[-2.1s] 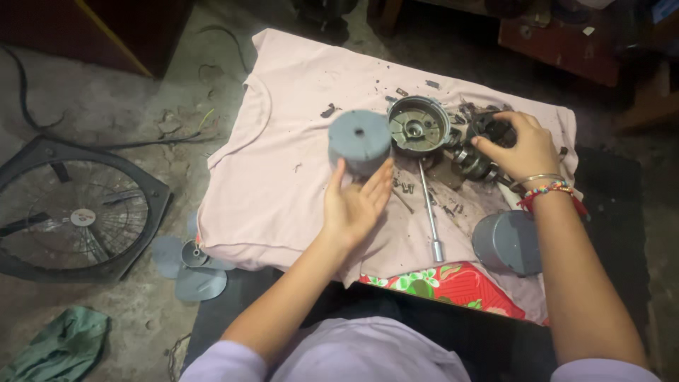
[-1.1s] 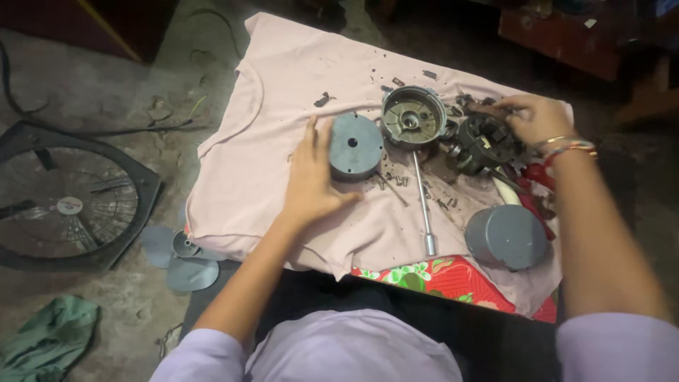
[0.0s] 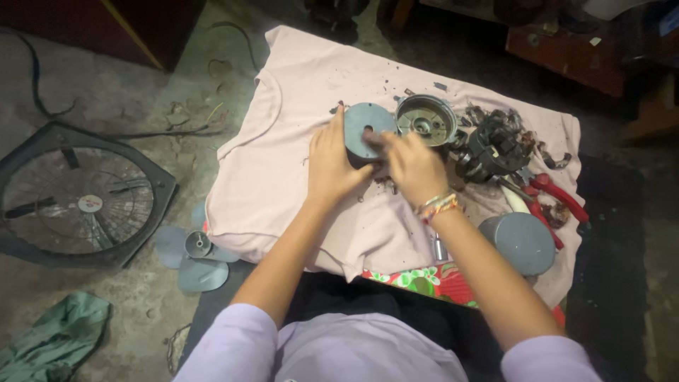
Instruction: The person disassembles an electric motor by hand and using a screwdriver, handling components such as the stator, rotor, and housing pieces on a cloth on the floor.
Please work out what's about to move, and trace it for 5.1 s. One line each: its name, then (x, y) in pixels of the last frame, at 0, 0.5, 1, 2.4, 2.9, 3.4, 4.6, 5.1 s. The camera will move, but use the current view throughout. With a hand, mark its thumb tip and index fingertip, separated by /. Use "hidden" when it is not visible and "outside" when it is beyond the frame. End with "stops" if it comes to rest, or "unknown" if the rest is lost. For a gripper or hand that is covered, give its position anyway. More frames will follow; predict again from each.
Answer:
gray round motor cover with center hole: (368, 133) (368, 131) (368, 130) (373, 83) (375, 85) (372, 90) (366, 93) (375, 94)
brown sandpaper strip: (375, 139) (369, 137) (366, 136) (364, 81) (368, 84) (369, 88) (391, 91) (421, 88)
left hand: (374, 168)/(339, 106) (372, 169)/(337, 104) (372, 168)/(339, 105) (382, 112)/(348, 62) (382, 113)/(348, 63) (384, 120)/(346, 66) (375, 128)/(342, 68) (379, 127)/(354, 64)
right hand: (389, 151)/(385, 137) (384, 150)/(380, 140) (381, 151)/(377, 141) (372, 86)/(376, 85) (375, 96)/(375, 90) (376, 100)/(377, 98) (397, 95)/(395, 92) (428, 103)/(428, 81)

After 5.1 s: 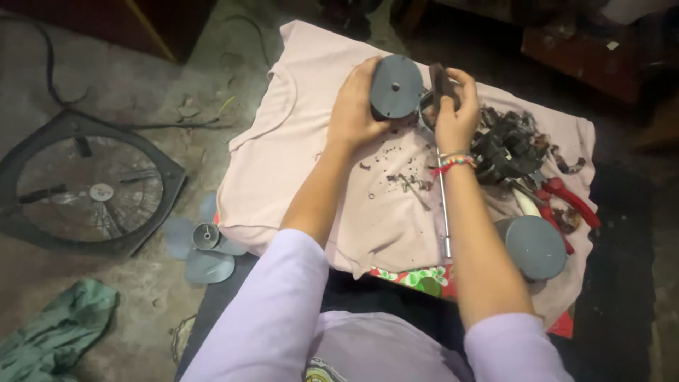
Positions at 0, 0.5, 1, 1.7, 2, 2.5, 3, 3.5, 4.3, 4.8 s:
brown sandpaper strip: (439, 85) (414, 104) (412, 103) (409, 107) (405, 91) (413, 91) (402, 102) (393, 110) (393, 96) (394, 119)
right hand: (446, 100)/(446, 78) (418, 105)/(422, 98) (417, 107)/(417, 104) (415, 115)/(415, 110) (411, 93)/(409, 91) (419, 94)/(416, 93) (406, 102)/(414, 113) (401, 109)/(409, 115) (395, 101)/(397, 96) (398, 128)/(402, 124)

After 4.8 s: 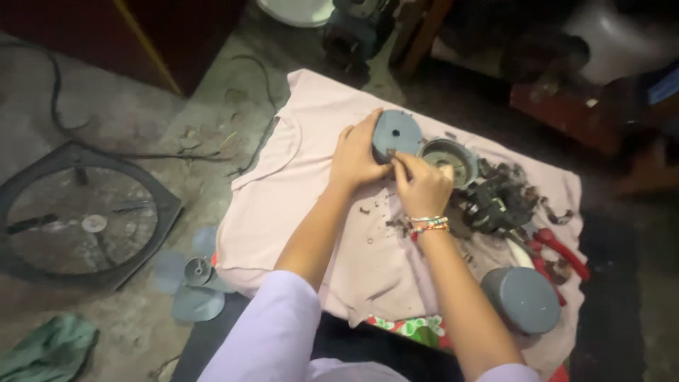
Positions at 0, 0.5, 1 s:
brown sandpaper strip: (392, 154) (382, 144) (386, 148)
right hand: (396, 162)/(400, 159) (388, 149)/(390, 148) (392, 151)/(393, 147)

